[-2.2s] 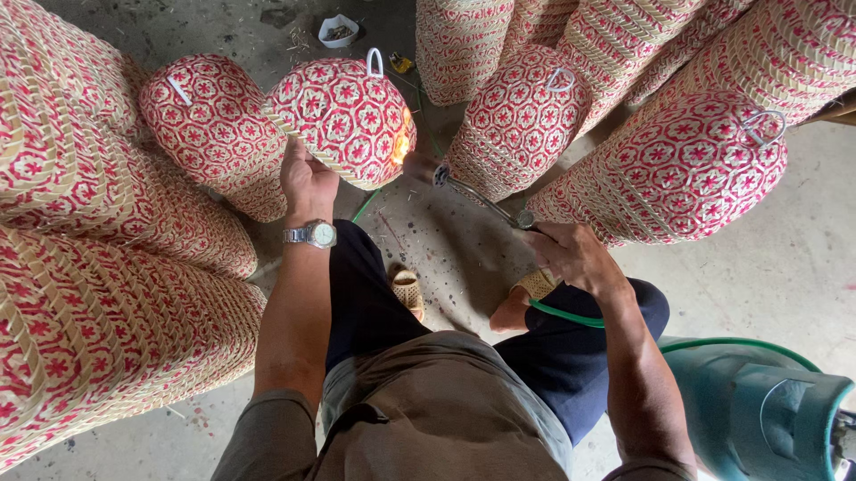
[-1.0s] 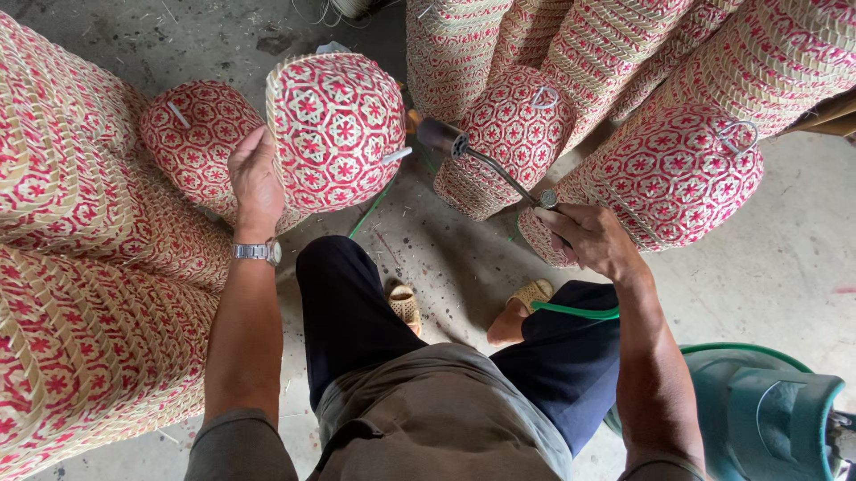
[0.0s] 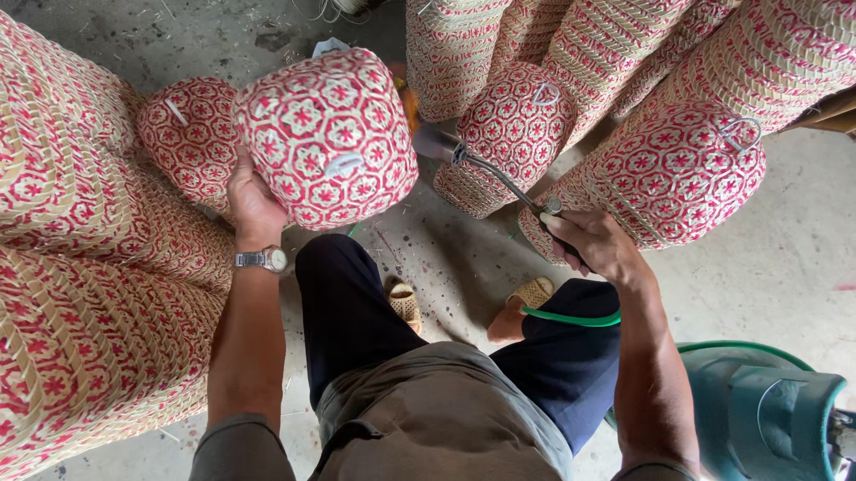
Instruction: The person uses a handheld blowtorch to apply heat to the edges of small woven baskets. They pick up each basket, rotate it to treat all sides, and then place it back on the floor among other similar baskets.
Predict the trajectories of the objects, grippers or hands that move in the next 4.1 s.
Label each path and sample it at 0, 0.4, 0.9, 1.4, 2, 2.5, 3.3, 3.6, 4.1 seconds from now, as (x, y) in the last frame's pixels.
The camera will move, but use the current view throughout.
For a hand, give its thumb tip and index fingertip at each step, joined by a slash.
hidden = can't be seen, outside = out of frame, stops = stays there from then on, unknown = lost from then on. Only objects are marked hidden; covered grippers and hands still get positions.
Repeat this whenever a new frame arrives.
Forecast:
gas blowtorch with green hose: (500, 176) (489, 207) (497, 195) (507, 182) (450, 236) (442, 196) (487, 153) (417, 138) (534, 133)
red-patterned woven basket with white loop: (328, 138) (328, 128) (324, 126) (317, 130) (312, 132) (330, 123) (332, 123) (381, 134) (434, 179)
left hand: (237, 146)/(261, 127) (250, 162)/(277, 135) (250, 154)/(268, 133) (239, 165)/(266, 138) (242, 165)/(264, 140) (294, 146)/(304, 147) (359, 203)/(371, 190) (398, 215)/(407, 202) (474, 254)/(473, 240)
right hand: (550, 220)/(559, 252) (524, 243)/(534, 269) (526, 230)/(534, 257) (531, 232)/(535, 258) (487, 272)/(494, 278) (487, 242)/(497, 254) (512, 199)/(517, 210) (457, 185)/(464, 179) (505, 195)/(529, 211)

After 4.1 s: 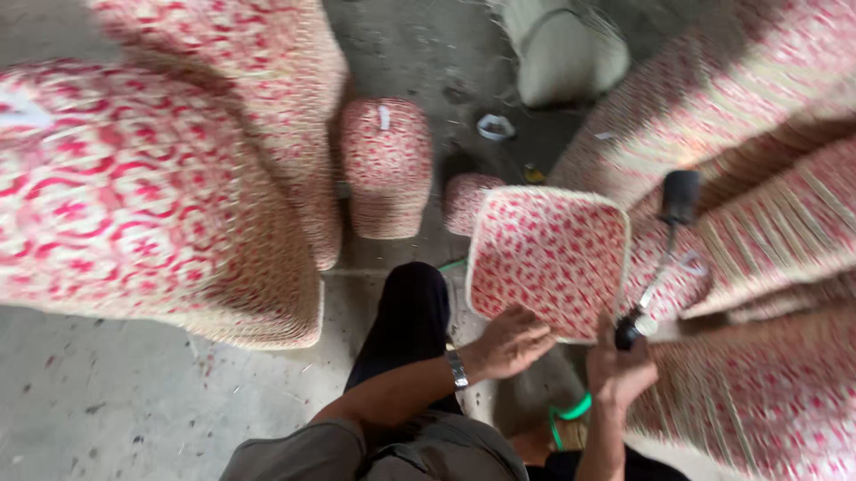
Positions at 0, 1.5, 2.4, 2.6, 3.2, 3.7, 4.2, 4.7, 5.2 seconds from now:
gas blowtorch with green hose: (658, 274) (533, 288) (526, 282) (502, 280) (525, 276) (580, 293) (583, 292) (591, 295) (583, 297)
red-patterned woven basket with white loop: (548, 263) (500, 227) (492, 228) (486, 228) (484, 231) (479, 219) (469, 202) (484, 193) (477, 188)
left hand: (549, 347)/(556, 335) (453, 260)/(454, 251) (454, 271)/(445, 246) (453, 266)/(438, 240) (451, 268)/(432, 237) (445, 263)/(430, 235) (441, 255)/(435, 245) (453, 252)/(447, 238) (454, 246)/(451, 236)
right hand: (603, 311)/(615, 336) (561, 355)/(559, 347) (542, 338)/(552, 317) (527, 343)/(536, 326) (542, 334)/(556, 317) (585, 350)/(592, 345) (593, 357)/(598, 353) (596, 352)/(603, 344) (591, 354)/(602, 341)

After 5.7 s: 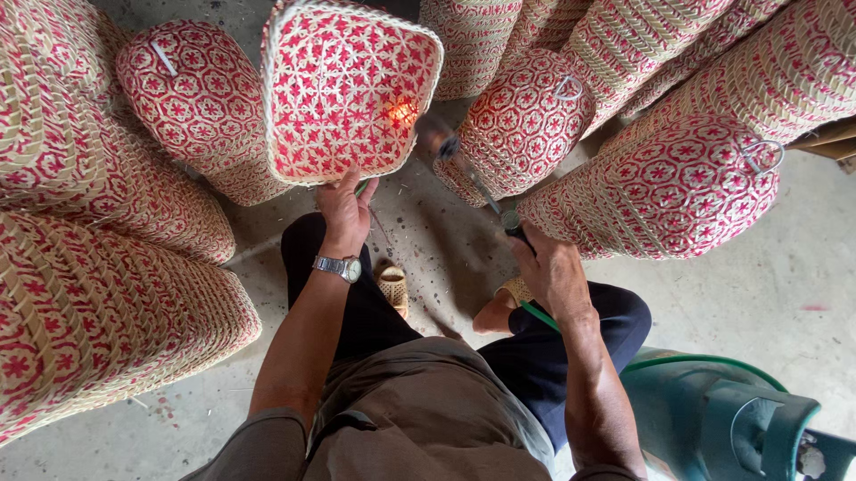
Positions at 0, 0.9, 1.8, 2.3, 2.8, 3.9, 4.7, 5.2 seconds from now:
gas blowtorch with green hose: (479, 183) (485, 174) (467, 187) (449, 192) (449, 186) (472, 185) (544, 162) (530, 150)
red-patterned woven basket with white loop: (350, 94) (402, 125) (412, 129) (430, 138) (423, 149) (387, 143) (460, 204) (455, 225)
left hand: (355, 168)/(345, 158) (386, 196)/(376, 192) (390, 201)/(387, 184) (406, 213)/(402, 208) (407, 218)/(406, 208) (385, 208)/(375, 199) (411, 249)/(405, 228) (466, 322)/(473, 283)
right hand: (512, 244)/(519, 224) (503, 227)/(516, 211) (508, 236)/(504, 242) (484, 236)/(485, 252) (483, 236)/(474, 227) (489, 233)/(498, 225) (505, 216)/(533, 228) (502, 212)/(525, 212)

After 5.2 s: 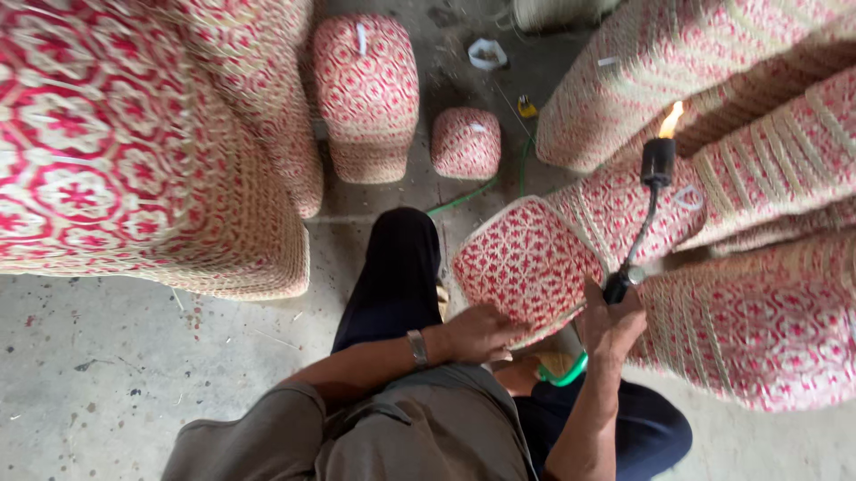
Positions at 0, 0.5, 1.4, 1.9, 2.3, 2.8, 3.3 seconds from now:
gas blowtorch with green hose: (641, 237) (666, 216) (613, 218) (601, 220) (580, 219) (596, 218) (614, 202)
red-patterned woven basket with white loop: (527, 270) (472, 77) (377, 40) (374, 33) (380, 39) (376, 61) (376, 61)
left hand: (506, 360)/(528, 329) (424, 126)/(429, 105) (357, 79)/(317, 76) (395, 40)/(363, 1) (388, 51)/(349, 11) (393, 264)/(369, 246) (364, 329)/(347, 323)
right hand: (589, 279)/(608, 288) (627, 270)/(620, 298) (587, 268)/(586, 289) (580, 274)/(578, 288) (565, 275)/(567, 283) (573, 274)/(573, 284) (580, 266)/(585, 275)

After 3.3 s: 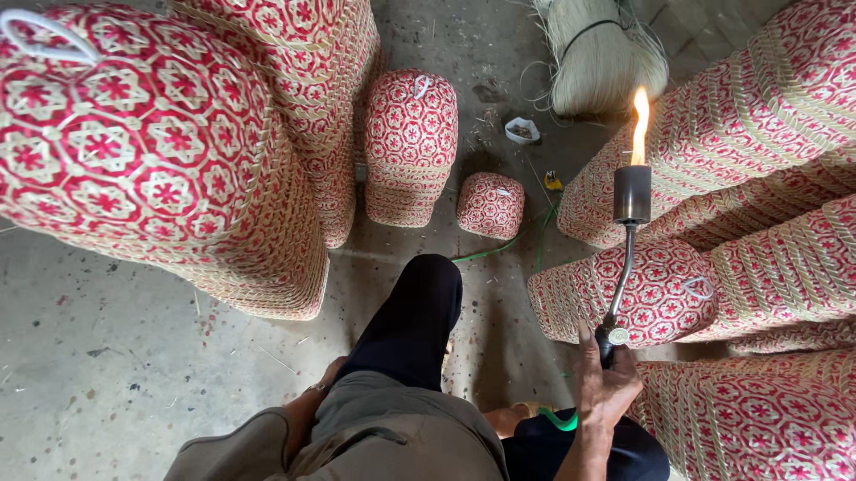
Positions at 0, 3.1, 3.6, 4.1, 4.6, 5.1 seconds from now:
gas blowtorch with green hose: (625, 274) (636, 266) (623, 258) (624, 257) (622, 251) (616, 256)
right hand: (585, 329)/(588, 339) (601, 320)/(608, 322) (592, 309)/(599, 310) (595, 308)/(603, 310) (596, 296)/(598, 307) (598, 307)/(599, 325)

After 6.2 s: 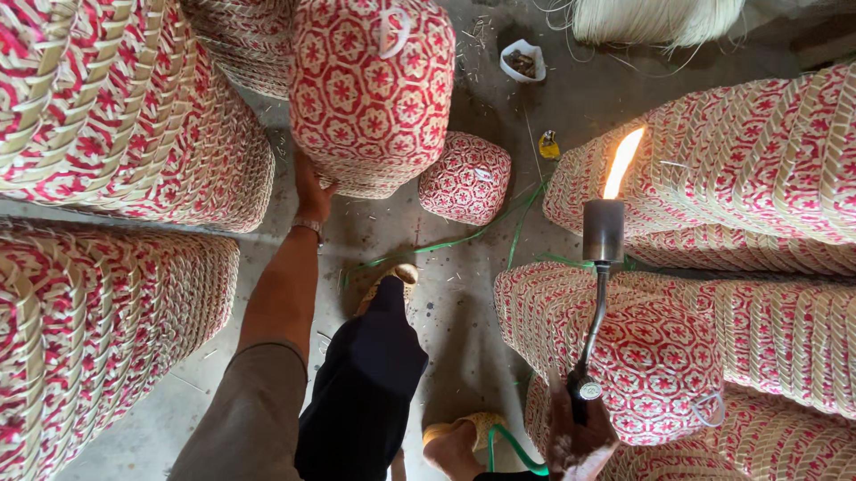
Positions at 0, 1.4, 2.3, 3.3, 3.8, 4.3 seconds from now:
gas blowtorch with green hose: (598, 317) (591, 316) (585, 309) (574, 315) (567, 314) (565, 307)
red-patterned woven basket with white loop: (372, 73) (374, 56) (344, 67) hidden hidden hidden
short stack of red-patterned woven baskets: (366, 140) (370, 103) (338, 96) (336, 90) (358, 75) (358, 75)
left hand: (307, 154)/(305, 139) (396, 149)/(408, 139) (357, 142)/(375, 129) (364, 142)/(372, 119) (393, 157)/(392, 135) (466, 207)/(451, 167)
right hand: (561, 383)/(563, 395) (557, 371)/(561, 376) (550, 368)/(557, 367) (547, 370)/(552, 372) (542, 367)/(544, 373) (537, 359)/(537, 374)

